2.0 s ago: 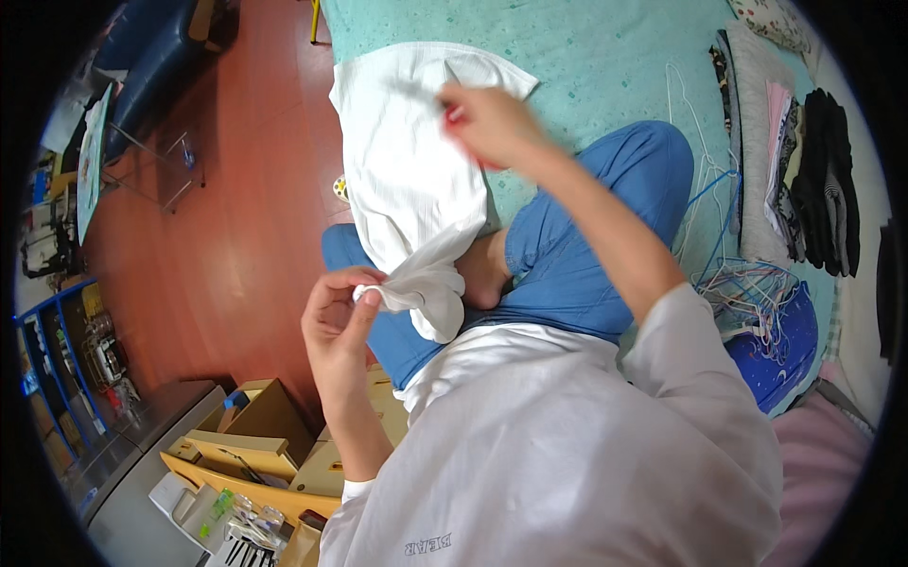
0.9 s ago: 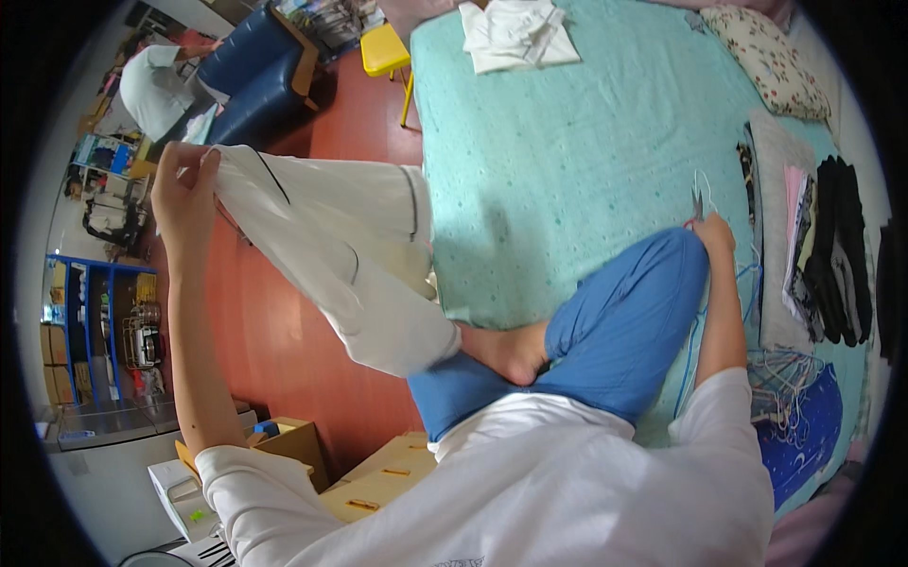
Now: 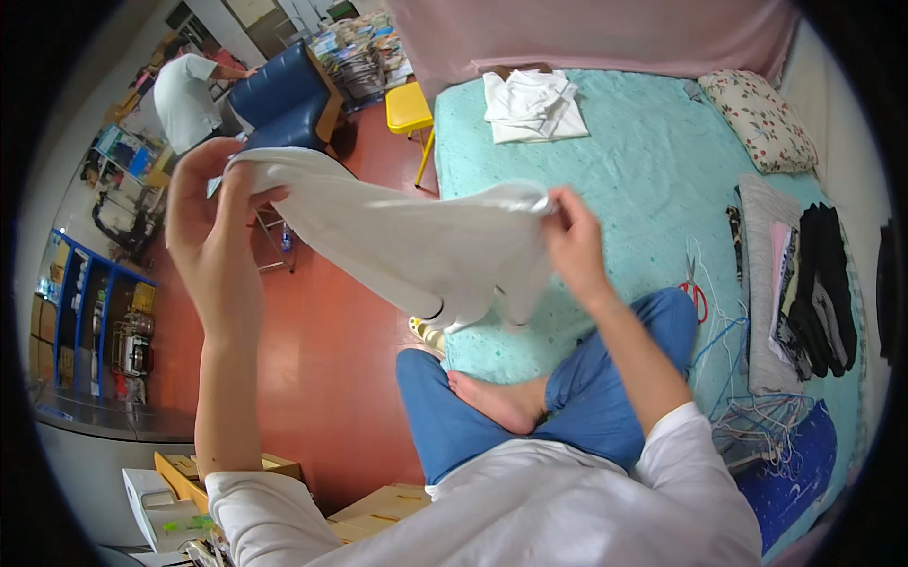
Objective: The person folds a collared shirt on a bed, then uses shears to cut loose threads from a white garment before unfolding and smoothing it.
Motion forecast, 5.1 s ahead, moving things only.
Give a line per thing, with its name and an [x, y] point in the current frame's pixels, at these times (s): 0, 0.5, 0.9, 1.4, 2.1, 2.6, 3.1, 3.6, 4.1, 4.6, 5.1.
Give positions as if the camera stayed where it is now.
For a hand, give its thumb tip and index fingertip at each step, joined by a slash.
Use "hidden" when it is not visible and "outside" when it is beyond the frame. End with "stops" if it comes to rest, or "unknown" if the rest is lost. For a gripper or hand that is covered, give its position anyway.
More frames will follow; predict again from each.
white shirt with dark piping: [418, 244] [549, 99] [565, 253] [533, 309] [533, 305] [551, 309] [560, 295] [534, 305] [525, 312] [501, 337] [502, 338]
left hand: [238, 159]/[240, 144] [292, 2]/outside [437, 260]/[442, 255] [388, 343]/[389, 338] [447, 381]/[446, 379] [568, 249]/[562, 237] [547, 221]/[543, 224] [333, 327]/[326, 324] [482, 326]/[483, 327] [470, 331]/[478, 333] [475, 336]/[474, 336]
right hand: [548, 216]/[545, 207] outside [597, 320]/[595, 317] [523, 436]/[517, 438] [631, 252]/[640, 245] [571, 221]/[567, 227] [574, 219]/[570, 223] [622, 224]/[622, 226] [549, 318]/[538, 318] [540, 396]/[539, 399] [528, 321]/[525, 321]

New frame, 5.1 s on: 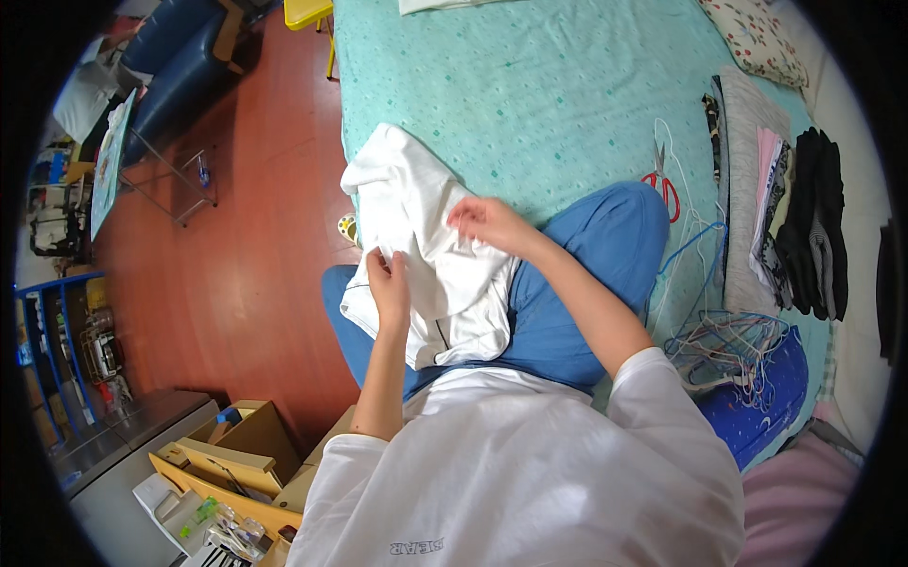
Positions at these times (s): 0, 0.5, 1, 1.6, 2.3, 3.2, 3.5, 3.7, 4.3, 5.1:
white shirt with dark piping: [428, 248] [452, 261] [421, 261] [424, 251] [415, 236] [411, 246] [428, 246] [463, 229] [511, 183] [511, 183]
left hand: [397, 250]/[397, 248] [446, 184]/[438, 181] [269, 300]/[278, 299] [367, 269]/[370, 267] [417, 264]/[418, 285] [367, 293]/[363, 295] [386, 286]/[376, 287] [384, 283]/[375, 281] [359, 274]/[372, 239] [237, 510]/[141, 433]
right hand: [456, 226]/[453, 226] [470, 204]/[470, 200] [457, 208]/[464, 187] [487, 167]/[488, 166] [427, 261]/[427, 260] [461, 231]/[459, 224] [476, 194]/[482, 194] [581, 142]/[576, 144] [633, 176]/[645, 161] [677, 261]/[693, 243]

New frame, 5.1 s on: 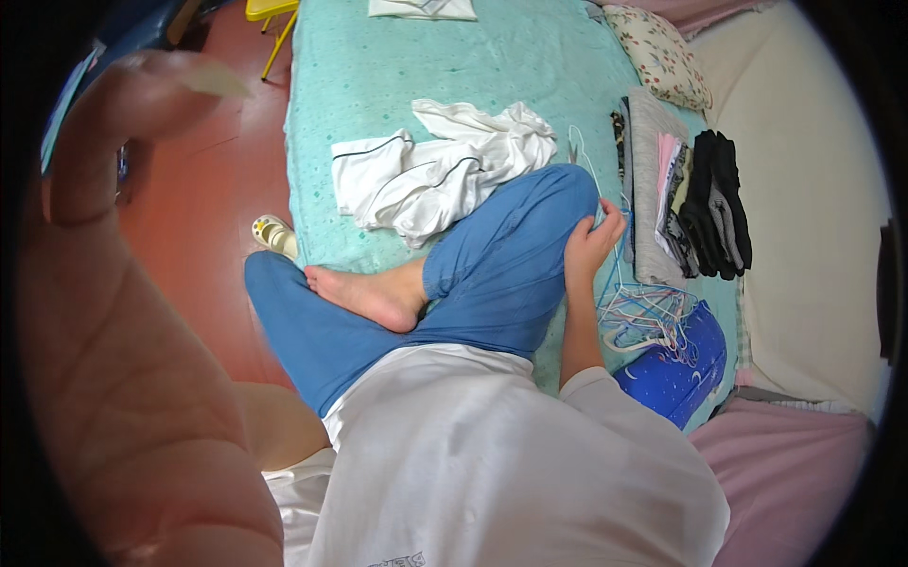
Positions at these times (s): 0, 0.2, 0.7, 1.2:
left hand: [262, 289]/[194, 34] [217, 359]/[106, 169] [238, 223]/[177, 88] [387, 233]/[385, 211]
right hand: [592, 219]/[605, 202] [519, 184]/[530, 160] [408, 236]/[412, 212] [512, 169]/[498, 165]

